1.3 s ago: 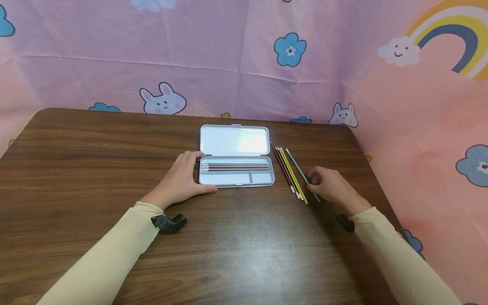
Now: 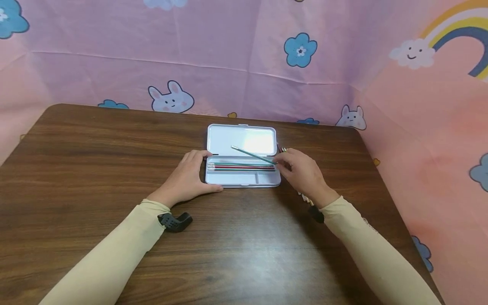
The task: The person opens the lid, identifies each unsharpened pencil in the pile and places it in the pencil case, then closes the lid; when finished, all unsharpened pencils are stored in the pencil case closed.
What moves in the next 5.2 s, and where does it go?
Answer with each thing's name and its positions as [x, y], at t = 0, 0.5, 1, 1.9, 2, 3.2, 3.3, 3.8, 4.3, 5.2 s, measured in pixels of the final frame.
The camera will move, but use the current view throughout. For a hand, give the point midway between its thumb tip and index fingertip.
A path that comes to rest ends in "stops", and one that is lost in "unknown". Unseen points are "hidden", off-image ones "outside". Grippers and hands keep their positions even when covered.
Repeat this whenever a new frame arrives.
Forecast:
green pencil: [258, 157] [241, 160] stops
left hand: [209, 171] [209, 171] [209, 170] [209, 171] [209, 171] [209, 168] [208, 165] [203, 161] [204, 161] [205, 166]
right hand: [267, 165] [252, 163] [246, 162] [246, 162] [246, 162] [269, 158] [269, 158] [267, 161] [267, 161] [295, 163]

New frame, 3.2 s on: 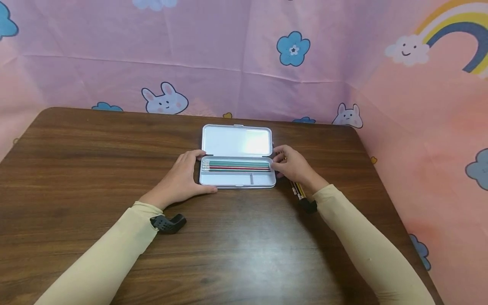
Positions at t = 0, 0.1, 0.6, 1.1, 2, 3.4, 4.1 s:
yellow pencil: [296, 176] [296, 176] [296, 176] [296, 176] [296, 176] [301, 166] [234, 166]
right hand: [264, 158] [264, 158] [263, 162] [263, 161] [291, 163] [300, 171] [233, 165]

